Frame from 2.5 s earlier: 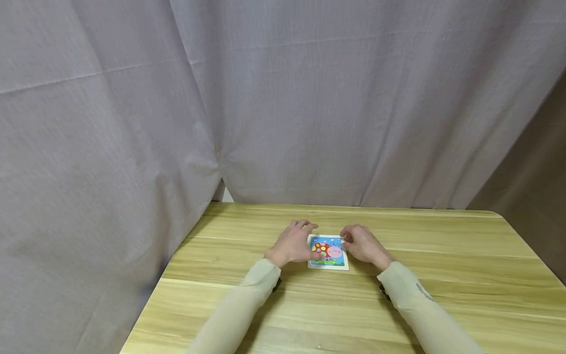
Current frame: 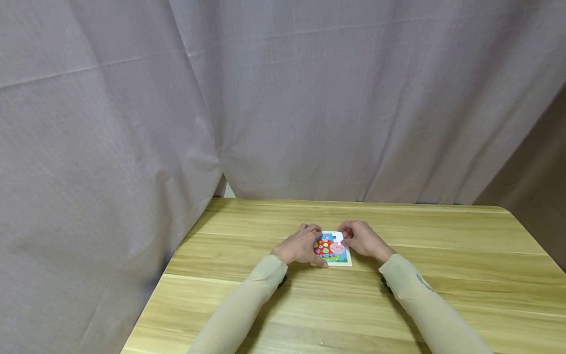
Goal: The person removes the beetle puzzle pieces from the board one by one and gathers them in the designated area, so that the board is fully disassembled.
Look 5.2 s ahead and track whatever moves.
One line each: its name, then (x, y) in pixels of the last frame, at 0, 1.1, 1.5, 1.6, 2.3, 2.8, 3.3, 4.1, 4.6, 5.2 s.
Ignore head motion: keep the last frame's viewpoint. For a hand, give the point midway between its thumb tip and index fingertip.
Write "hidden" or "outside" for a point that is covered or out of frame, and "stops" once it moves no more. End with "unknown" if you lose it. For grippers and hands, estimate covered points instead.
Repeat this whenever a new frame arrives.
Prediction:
blue sky corner puzzle piece: (338, 237) (368, 234) (381, 235) (385, 235) (402, 235) stops
right hand: (349, 237) (378, 233) (391, 234) (394, 234) (412, 235) (414, 235) (415, 234) (396, 236) (371, 241) (353, 245)

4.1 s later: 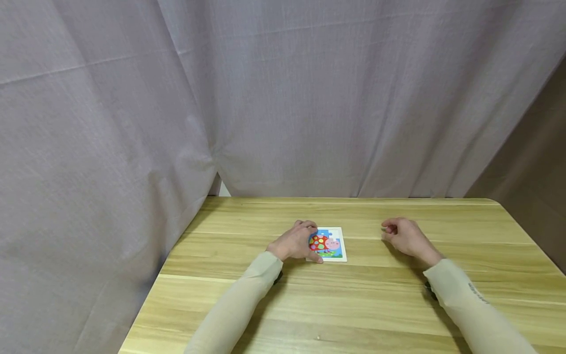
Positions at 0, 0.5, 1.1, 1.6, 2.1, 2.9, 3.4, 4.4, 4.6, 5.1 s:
right hand: (389, 230) (365, 236) (347, 241) (346, 243) (345, 242) (346, 239) (346, 236) (347, 244) (348, 243) (354, 242)

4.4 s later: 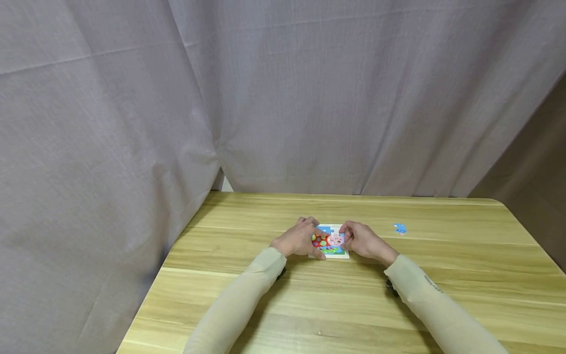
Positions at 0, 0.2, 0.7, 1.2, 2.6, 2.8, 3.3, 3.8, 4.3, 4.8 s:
pink beetle face puzzle piece: (336, 239) (337, 239) (347, 237) (360, 239) (403, 244) stops
right hand: (350, 242) (351, 241) (357, 239) (371, 241) (414, 245) (416, 246) (416, 246) (416, 246) (407, 239) (384, 241)

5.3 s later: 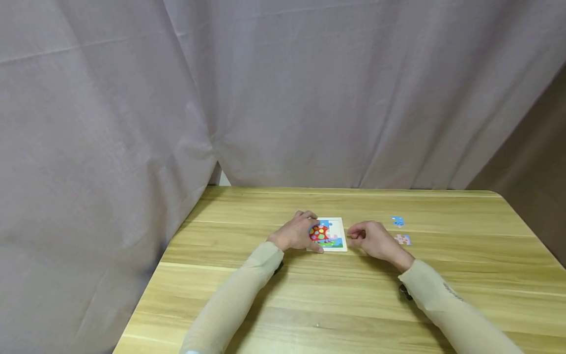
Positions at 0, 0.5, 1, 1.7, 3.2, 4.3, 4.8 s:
blue and green corner puzzle piece: (336, 243) (337, 242) (337, 242) (339, 240) (364, 244) (403, 255) (412, 259)
right hand: (356, 239) (347, 244) (348, 245) (348, 244) (374, 246) (414, 256) (423, 261)

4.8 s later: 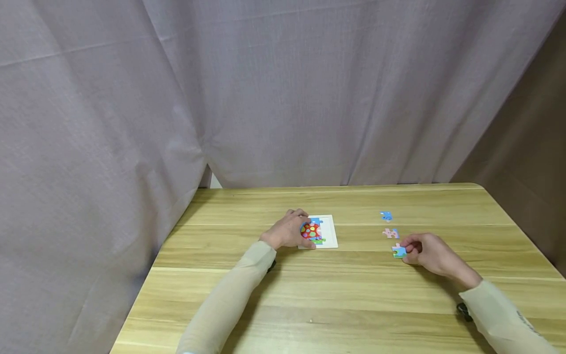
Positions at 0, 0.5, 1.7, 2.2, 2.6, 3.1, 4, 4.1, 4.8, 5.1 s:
blue sky edge puzzle piece: (315, 221) (315, 221) (315, 221) (315, 221) (315, 221) (314, 221) (314, 221) (314, 220) (317, 219) (328, 217)
right hand: (410, 253) (410, 252) (385, 238) (354, 232) (337, 224) (330, 221) (331, 220) (331, 220) (335, 219) (343, 219)

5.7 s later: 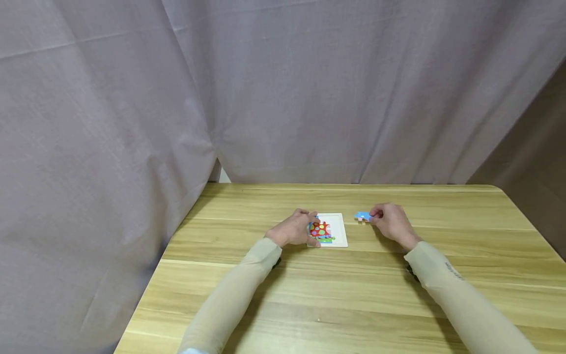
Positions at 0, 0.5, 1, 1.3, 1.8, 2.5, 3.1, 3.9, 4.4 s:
blue sky edge puzzle piece: (363, 216) (377, 216) stops
right hand: (378, 219) (391, 218) (394, 219) (393, 219) (393, 219) (380, 221) (357, 224) (339, 228) (338, 228)

